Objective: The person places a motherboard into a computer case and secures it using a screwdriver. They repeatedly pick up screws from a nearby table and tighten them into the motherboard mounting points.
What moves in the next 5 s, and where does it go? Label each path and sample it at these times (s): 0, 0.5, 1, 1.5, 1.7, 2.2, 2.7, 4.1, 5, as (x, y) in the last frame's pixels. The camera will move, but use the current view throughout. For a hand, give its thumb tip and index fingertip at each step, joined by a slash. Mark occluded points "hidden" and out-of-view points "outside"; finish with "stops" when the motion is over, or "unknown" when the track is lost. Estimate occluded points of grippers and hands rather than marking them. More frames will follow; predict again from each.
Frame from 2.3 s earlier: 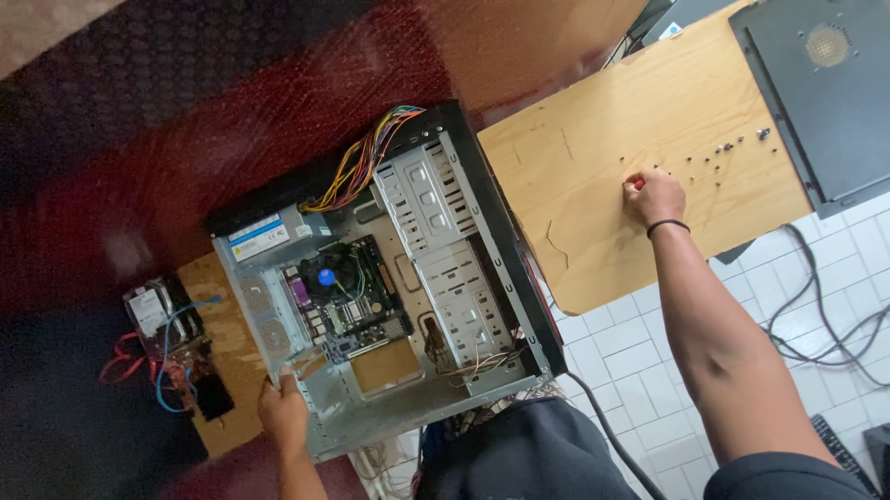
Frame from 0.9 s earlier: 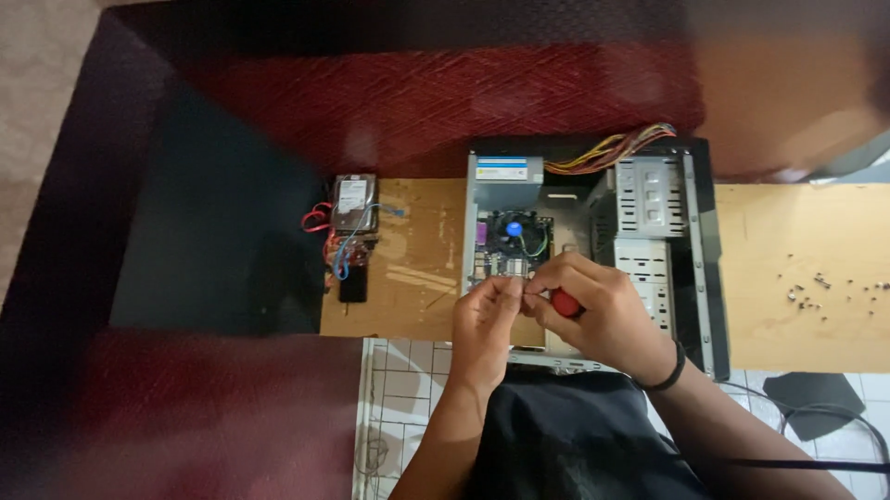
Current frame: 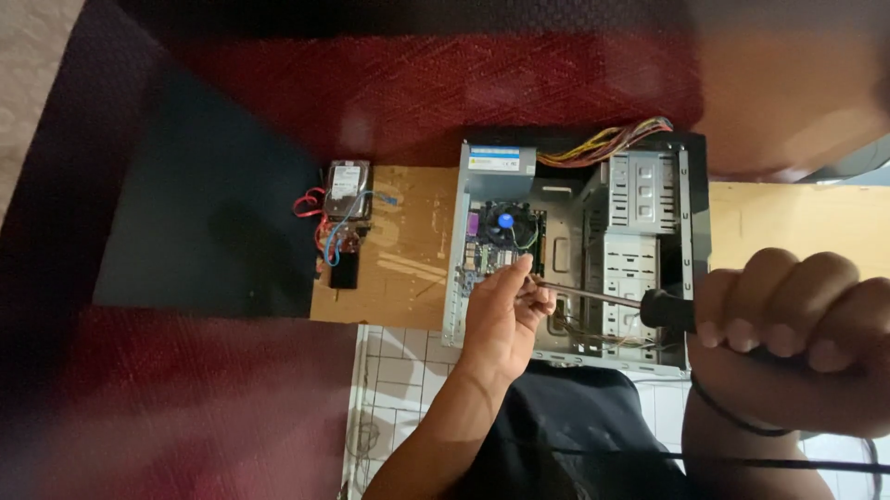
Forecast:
black and red screwdriver: (674, 311) (710, 301) (763, 312) (771, 277) (754, 280) (697, 293) (598, 315) (686, 277) (801, 253)
small metal screw: (533, 281) (633, 285) hidden hidden hidden hidden hidden hidden hidden
small metal screw: hidden hidden hidden hidden hidden hidden (563, 300) (544, 260) (600, 247)
left hand: (527, 260)/(526, 282) (613, 269)/(624, 287) (673, 300)/(667, 306) (463, 330)/(468, 338) (459, 342)/(463, 346) (583, 302)/(587, 302) (557, 297)/(568, 307) (532, 258)/(543, 258) (592, 251)/(601, 251)
right hand: (852, 341)/(826, 361) (661, 300)/(659, 276) (741, 306)/(738, 305) (766, 269)/(764, 270) (765, 269)/(760, 270) (735, 275)/(729, 267) (570, 307)/(574, 301) outside/(832, 310) outside

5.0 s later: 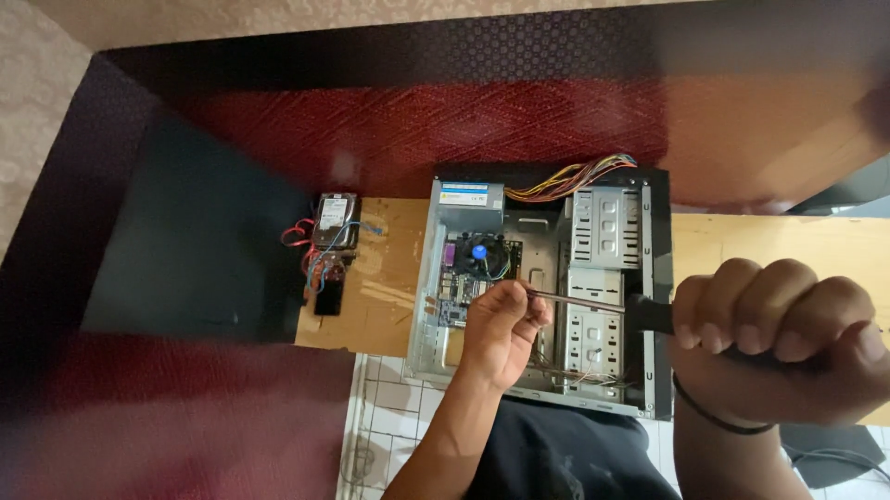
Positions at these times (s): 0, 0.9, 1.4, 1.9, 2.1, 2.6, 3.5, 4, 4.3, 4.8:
black and red screwdriver: (656, 314) (505, 285) (512, 288) (484, 300) (485, 302) (455, 310) (432, 317) stops
small metal screw: (528, 292) (417, 270) (418, 273) hidden hidden hidden hidden hidden hidden hidden
left hand: (520, 296)/(531, 295) (408, 270)/(419, 273) (404, 270)/(424, 262) (404, 312)/(412, 316) (411, 320)/(420, 318) (412, 320)/(421, 315) (411, 319)/(420, 315) (446, 342)/(431, 310) (448, 339)/(431, 311) (452, 335)/(431, 310)
right hand: (851, 336)/(787, 356) (559, 286)/(548, 273) (557, 285)/(549, 287) (496, 296)/(506, 283) (473, 312)/(477, 297) (448, 317)/(451, 302) (428, 329)/(435, 315) (439, 332)/(440, 313) (434, 325)/(446, 316) (442, 323)/(455, 312)

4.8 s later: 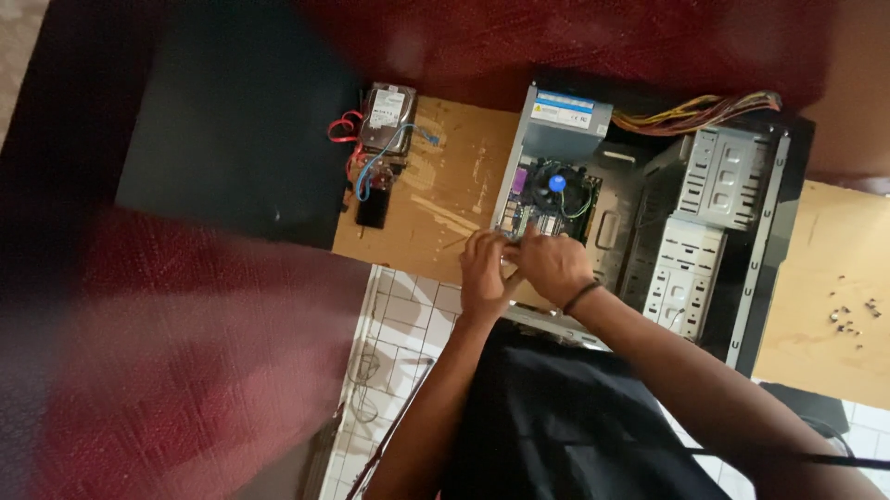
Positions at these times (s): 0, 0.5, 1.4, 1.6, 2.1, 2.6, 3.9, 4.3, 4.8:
left hand: (525, 270)/(509, 240) (520, 258)/(511, 235) (514, 260)/(483, 228) (523, 256)/(505, 230) (520, 255)/(503, 228) (526, 255)/(512, 230) (521, 250)/(512, 233) stops
right hand: (517, 256)/(532, 246) (517, 258)/(517, 253) (505, 251)/(504, 254) (508, 246)/(507, 254) (512, 241)/(510, 251) (515, 242)/(515, 257) (522, 244)/(520, 253) (525, 241)/(524, 251) (518, 237)/(515, 250)

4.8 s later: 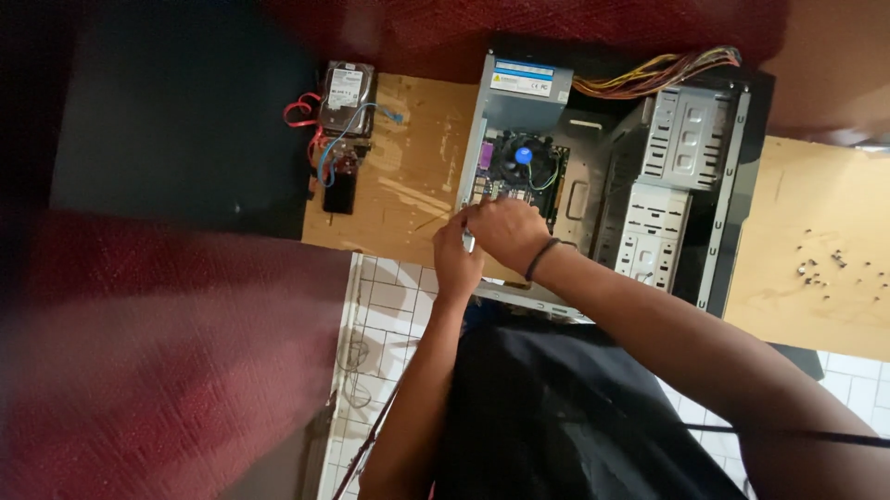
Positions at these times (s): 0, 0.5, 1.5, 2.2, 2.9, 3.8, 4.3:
black and red screwdriver: hidden hidden outside outside (798, 310) (832, 285) (784, 292)
small metal screw: hidden hidden hidden hidden (761, 289) (619, 282) (598, 255)
left hand: (485, 232)/(478, 210) (490, 245)/(474, 202) (454, 218)/(440, 216) (454, 220)/(437, 229) (743, 276)/(745, 278) (608, 273)/(614, 274) (571, 247)/(578, 250)
right hand: (487, 216)/(485, 230) (485, 216)/(486, 227) outside (805, 257)/(800, 254) (764, 298)/(773, 288) outside outside

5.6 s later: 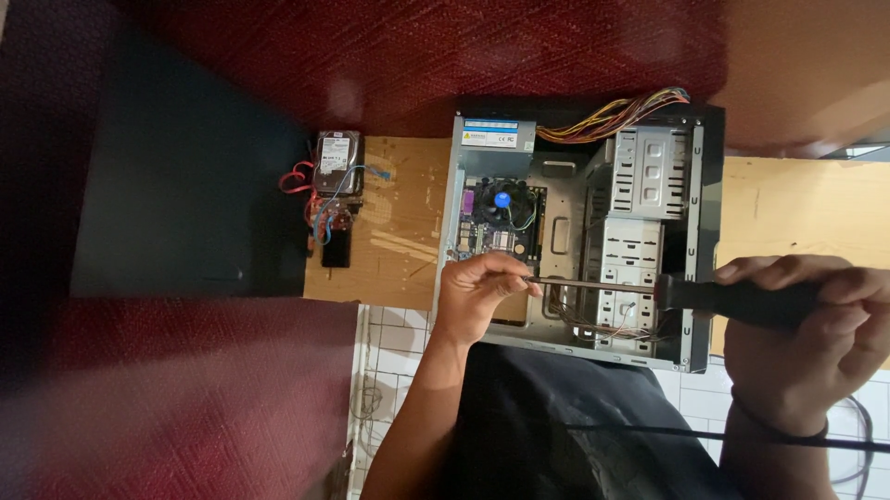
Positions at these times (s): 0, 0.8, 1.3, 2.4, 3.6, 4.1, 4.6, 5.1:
black and red screwdriver: (688, 294) (680, 293) (678, 293) (614, 256) (483, 258) (472, 247) stops
small metal screw: (527, 278) (519, 277) (516, 276) (488, 251) hidden hidden hidden hidden
left hand: (524, 282)/(526, 277) (517, 283)/(514, 273) (512, 278)/(512, 269) (483, 256)/(484, 244) (449, 300)/(444, 285) (445, 298)/(442, 285) (445, 299)/(443, 283) (450, 298)/(432, 280)
right hand: (850, 315)/(830, 297) (844, 317)/(824, 297) (845, 317)/(825, 296) (689, 255)/(683, 246) (482, 258)/(487, 243) (467, 255)/(471, 240) (465, 257)/(468, 242) (475, 259)/(479, 239)

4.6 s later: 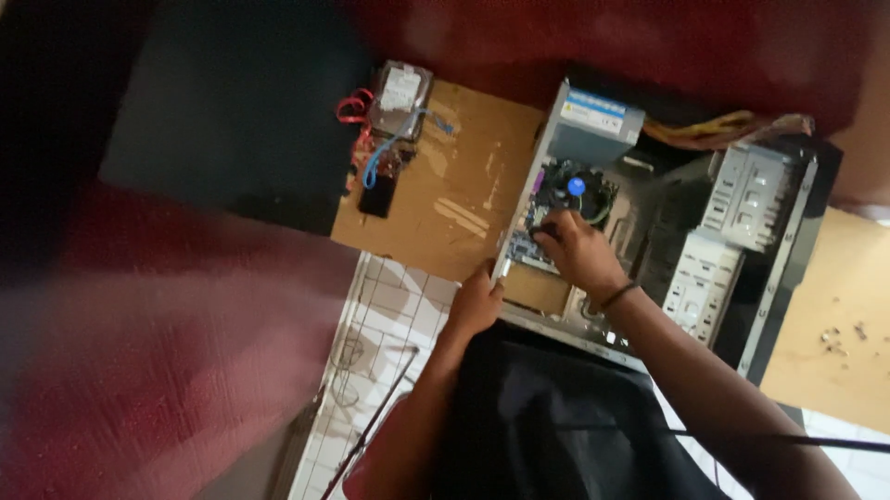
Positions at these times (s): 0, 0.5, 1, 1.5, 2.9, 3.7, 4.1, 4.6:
black and red screwdriver: (544, 231) (562, 237) (701, 281) (771, 302) (837, 322) (719, 299) (624, 257) (559, 241)
small metal screw: hidden hidden (568, 256) (613, 258) (655, 253) (573, 248) hidden hidden
left hand: (504, 279)/(499, 260) (510, 279)/(491, 255) (555, 241)/(571, 246) (604, 253)/(623, 253) (651, 245)/(660, 250) (561, 235)/(580, 237) (527, 262)/(503, 247) (502, 276)/(501, 255)
right hand: (538, 239)/(546, 224) (563, 246)/(571, 226) (777, 302)/(777, 280) (857, 342)/(862, 317) outside (799, 335)/(795, 310) (634, 264)/(647, 248) (556, 245)/(563, 228)

